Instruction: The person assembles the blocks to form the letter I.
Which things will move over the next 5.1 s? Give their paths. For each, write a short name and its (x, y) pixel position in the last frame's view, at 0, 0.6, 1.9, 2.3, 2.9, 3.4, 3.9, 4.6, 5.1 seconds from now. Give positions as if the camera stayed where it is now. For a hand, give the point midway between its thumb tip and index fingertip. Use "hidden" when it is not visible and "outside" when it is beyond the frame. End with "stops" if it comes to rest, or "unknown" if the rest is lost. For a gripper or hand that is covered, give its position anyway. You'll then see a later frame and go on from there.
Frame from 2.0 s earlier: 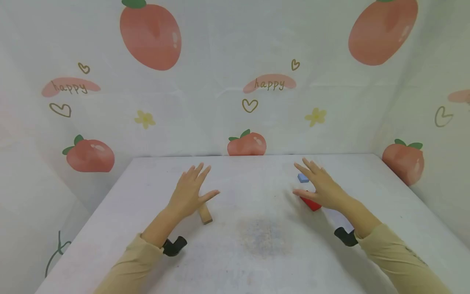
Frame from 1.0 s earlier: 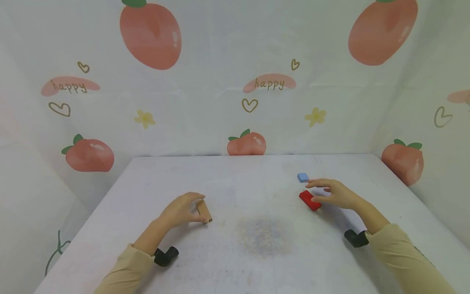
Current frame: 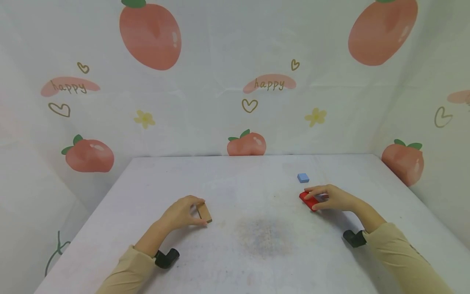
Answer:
natural wooden rectangular block: (204, 212) (204, 212) (209, 208) (214, 204) (224, 201) (228, 200) (233, 200) (240, 200) (247, 201)
left hand: (202, 214) (201, 214) (205, 208) (211, 205) (221, 203) (225, 203) (231, 203) (238, 204) (244, 205)

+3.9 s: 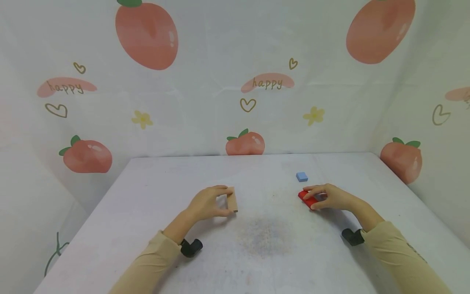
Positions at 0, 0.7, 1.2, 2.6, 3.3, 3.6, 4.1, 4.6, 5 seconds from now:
natural wooden rectangular block: (232, 200) (239, 200) (245, 200) hidden (261, 200) stops
left hand: (230, 203) (237, 203) (243, 204) unknown

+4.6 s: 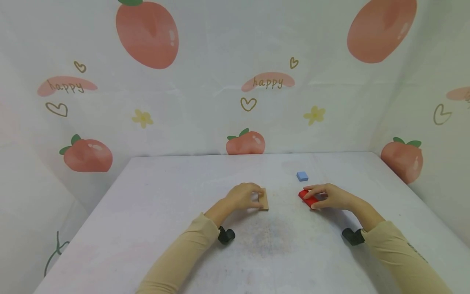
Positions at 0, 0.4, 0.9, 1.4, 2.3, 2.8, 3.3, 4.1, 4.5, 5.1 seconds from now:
red rectangular block: (309, 199) (309, 199) (309, 199) (309, 199) (309, 199) (306, 197) (303, 197) (300, 197) (297, 198) (292, 201)
right hand: (306, 205) (307, 205) (312, 198) (312, 199) (311, 200) (309, 198) (306, 197) (302, 198) (300, 200) (295, 202)

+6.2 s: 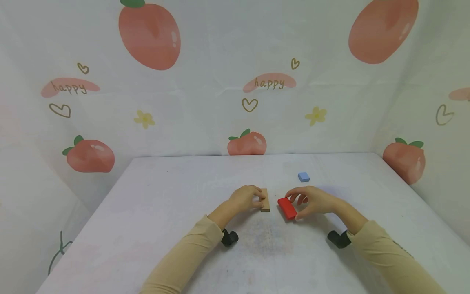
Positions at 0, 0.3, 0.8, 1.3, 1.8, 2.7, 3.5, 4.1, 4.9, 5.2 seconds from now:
red rectangular block: (287, 208) (286, 210) (284, 213) (283, 215) (281, 217) (277, 221) (273, 223) (271, 224) stops
right hand: (290, 209) (288, 211) (286, 213) (284, 215) (283, 218) (279, 223) (275, 224) (273, 225) stops

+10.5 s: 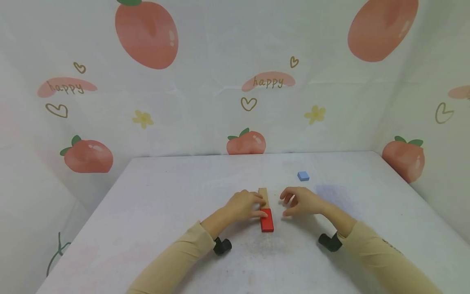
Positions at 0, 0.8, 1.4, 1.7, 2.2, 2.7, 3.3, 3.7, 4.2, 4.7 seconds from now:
small light blue block: (303, 176) (303, 176) (303, 176) (303, 175) (303, 175) (303, 175) (301, 175) (299, 176) (294, 176) (290, 177)
right hand: (281, 209) (307, 179) (306, 175) (306, 175) (305, 176) (305, 175) (303, 175) (301, 176) (297, 176) (293, 177)

